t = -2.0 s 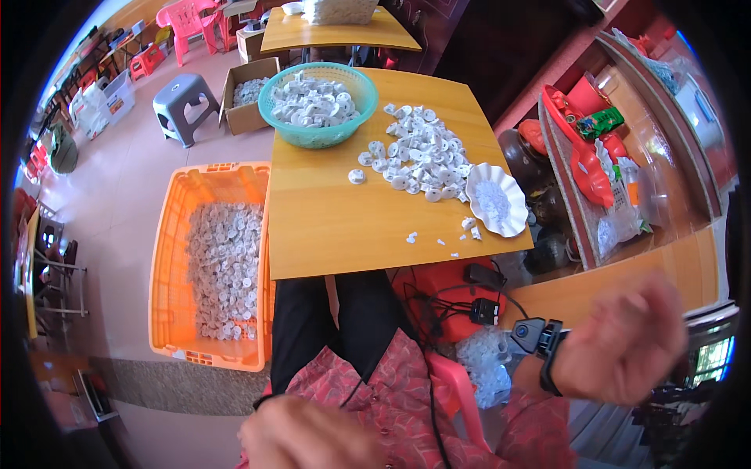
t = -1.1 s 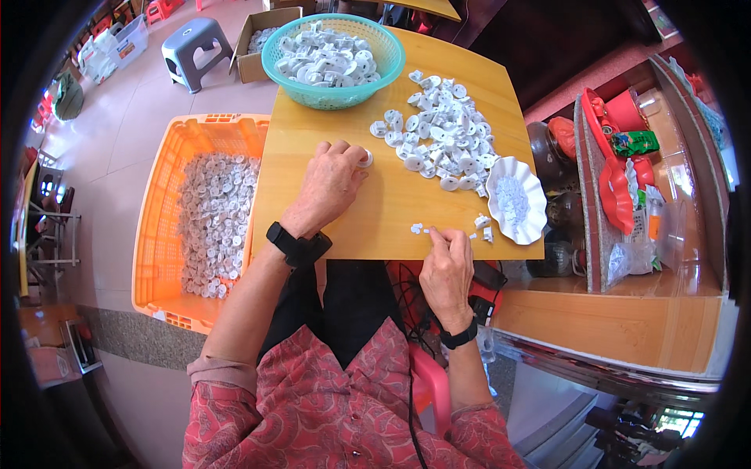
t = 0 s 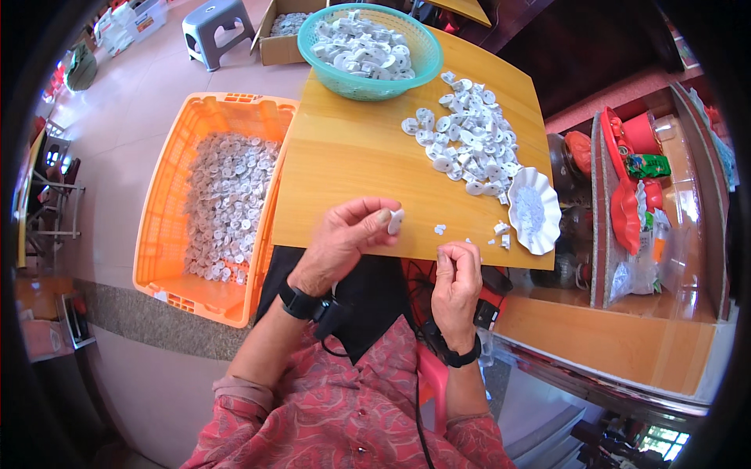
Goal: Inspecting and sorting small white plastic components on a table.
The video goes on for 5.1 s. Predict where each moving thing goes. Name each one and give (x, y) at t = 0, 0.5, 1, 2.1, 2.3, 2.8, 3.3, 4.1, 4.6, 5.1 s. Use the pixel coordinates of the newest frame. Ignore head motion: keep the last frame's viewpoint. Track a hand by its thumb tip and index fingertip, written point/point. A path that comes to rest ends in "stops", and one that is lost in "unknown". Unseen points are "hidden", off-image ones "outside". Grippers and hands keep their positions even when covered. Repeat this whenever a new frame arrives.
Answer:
white plastic disc component: (395, 220) (382, 246) (381, 250) (376, 258) (375, 261) (378, 259) (392, 110) hidden hidden hidden
left hand: (387, 215)/(394, 209) (374, 237)/(390, 229) (380, 241)/(394, 233) (380, 242)/(393, 245) (381, 245)/(394, 247) (380, 242)/(393, 246) (388, 95)/(392, 117) (440, 173)/(448, 167) (424, 227)/(441, 219) (425, 247)/(433, 238)
right hand: (442, 254)/(445, 253) (402, 257)/(410, 251) (403, 256)/(409, 253) (402, 257)/(407, 257) (400, 258)/(404, 258) (401, 253)/(406, 253) (423, 266)/(427, 264) (451, 249)/(449, 226) (452, 248)/(454, 237) (457, 255)/(458, 242)

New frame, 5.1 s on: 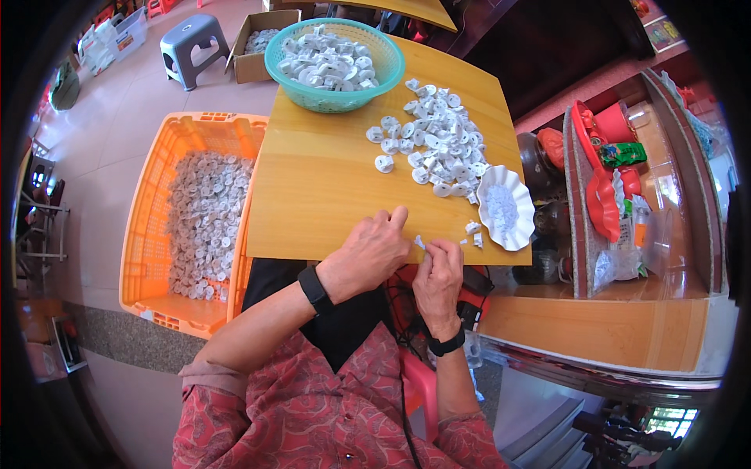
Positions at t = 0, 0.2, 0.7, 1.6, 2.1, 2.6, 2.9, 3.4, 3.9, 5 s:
left hand: (396, 252)/(404, 242) (400, 250)/(411, 239) (392, 244)/(403, 231) (369, 265)/(383, 242) (369, 272)/(381, 251) (372, 278)/(384, 258) (369, 269)/(380, 255) (369, 267)/(381, 257) (364, 241)/(376, 234) (395, 251)/(411, 238)
right hand: (430, 258)/(430, 245) (433, 261)/(432, 246) (429, 269)/(429, 251) (396, 270)/(401, 266) (394, 273)/(399, 272) (392, 277)/(398, 276) (388, 277)/(394, 271) (385, 276)/(390, 275) (416, 264)/(419, 263) (427, 262)/(421, 243)

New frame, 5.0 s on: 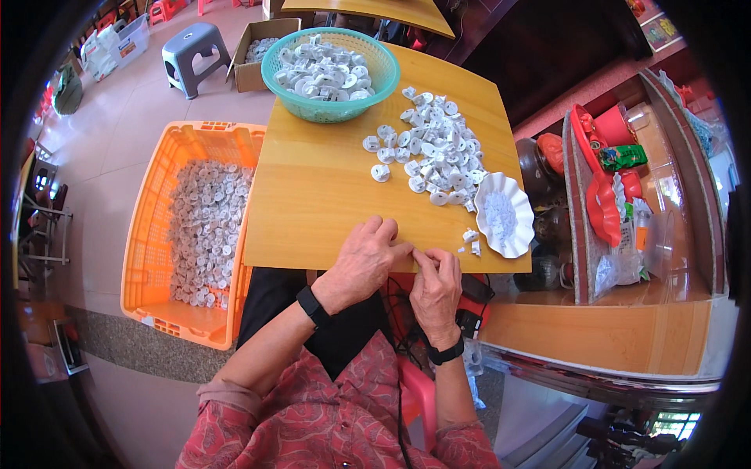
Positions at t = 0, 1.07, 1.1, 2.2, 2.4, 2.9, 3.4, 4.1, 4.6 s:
white plastic disc component: (380, 172) (377, 168) (378, 169) (379, 266) (379, 270) (380, 272) (381, 275) stops
left hand: (392, 259)/(407, 246) (372, 190)/(386, 165) (373, 189)/(387, 165) (363, 264)/(379, 250) (365, 272)/(379, 254) (366, 275)/(378, 257) (371, 280)/(381, 262) stops
right hand: (424, 269)/(418, 251) (423, 275)/(424, 264) (423, 275)/(424, 266) (400, 273)/(402, 267) (394, 273)/(393, 268) (399, 273)/(403, 271) (394, 271)/(396, 273) (390, 274)/(392, 275) (387, 276)/(393, 280)

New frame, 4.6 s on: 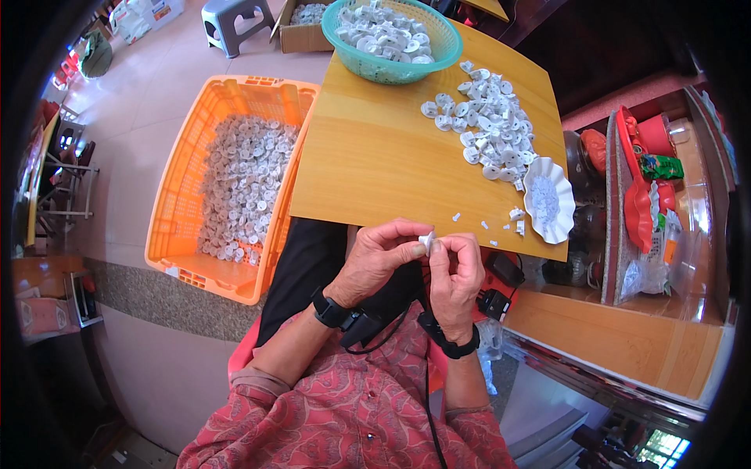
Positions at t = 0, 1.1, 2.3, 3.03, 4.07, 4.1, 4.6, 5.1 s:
white plastic disc component: hidden hidden (422, 226) (422, 239) (426, 244) (426, 244) (421, 233) hidden
tiny white plastic pin: (455, 217) (455, 217) hidden (435, 249) hidden hidden hidden hidden
left hand: (420, 248)/(428, 232) (430, 77)/(427, 80) (415, 221)/(423, 215) (404, 238)/(421, 226) (413, 246)/(425, 229) (413, 246)/(425, 229) (410, 229)/(419, 214) (389, 15)/(389, 14)

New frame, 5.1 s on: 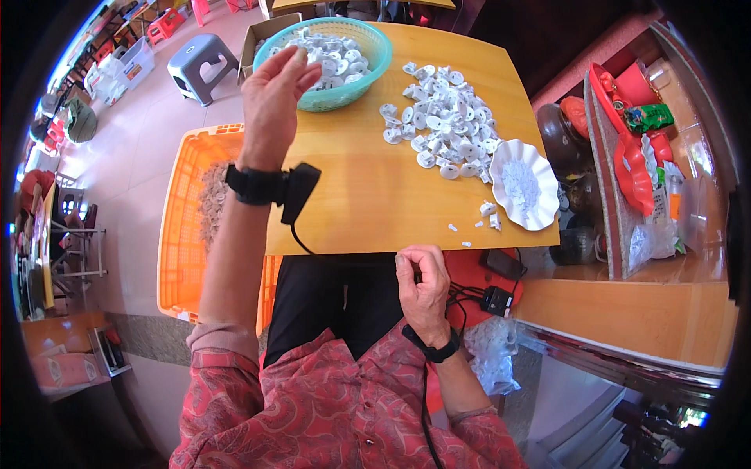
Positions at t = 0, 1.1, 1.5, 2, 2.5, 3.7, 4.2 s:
white plastic disc component: (392, 136) (379, 170) (393, 222) (394, 240) (391, 243) (393, 253) (394, 256)
tiny white plastic pin: (452, 227) hidden hidden (417, 246) (408, 247) (394, 247) (395, 248)
left hand: (299, 50)/(304, 47) (375, 175)/(377, 164) (388, 223)/(394, 209) (377, 235)/(395, 226) (373, 240)/(388, 230) (376, 248)/(395, 244) (377, 251)/(395, 245)
right hand: (401, 258)/(407, 256) (430, 262)/(439, 235) (439, 261)/(440, 255) (421, 256)/(419, 246) (414, 257)/(413, 246) (404, 256)/(415, 241) (405, 257)/(415, 244)

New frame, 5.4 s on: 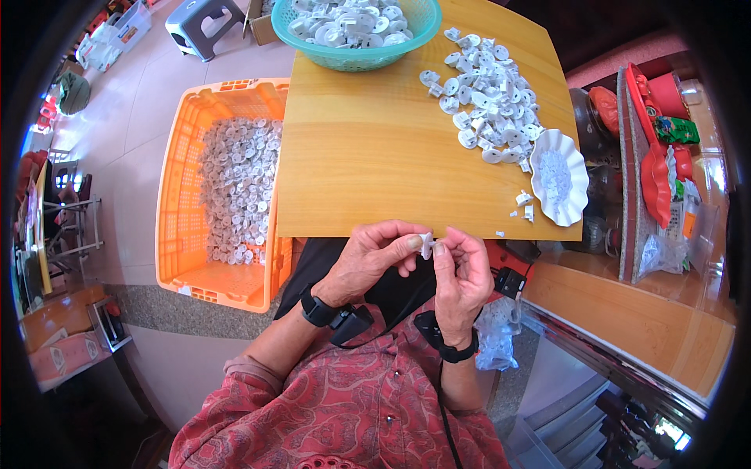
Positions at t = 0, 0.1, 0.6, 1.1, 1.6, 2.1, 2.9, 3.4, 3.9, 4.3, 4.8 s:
white plastic disc component: hidden hidden hidden hidden (467, 138) (454, 154) (439, 230) (440, 237) stops
tiny white plastic pin: (500, 233) (500, 233) (500, 233) (500, 233) (500, 233) (483, 235) (448, 239) hidden hidden hidden hidden
left hand: (415, 239)/(427, 233) (416, 239)/(428, 233) (419, 234)/(431, 231) (341, 20)/(356, 30) (465, 132)/(474, 115) (448, 156)/(456, 145) (424, 223)/(440, 216) (422, 230)/(440, 221) (429, 240)/(441, 232) (423, 229)/(436, 222) (426, 234)/(438, 224)
right hand: (440, 246)/(450, 234) (439, 248)/(448, 237) (443, 243)/(450, 235) (470, 252)/(474, 248) (497, 251)/(502, 246) (497, 244)/(501, 235) (451, 246)/(455, 234) (448, 248)/(458, 234) (445, 250)/(455, 237) stops

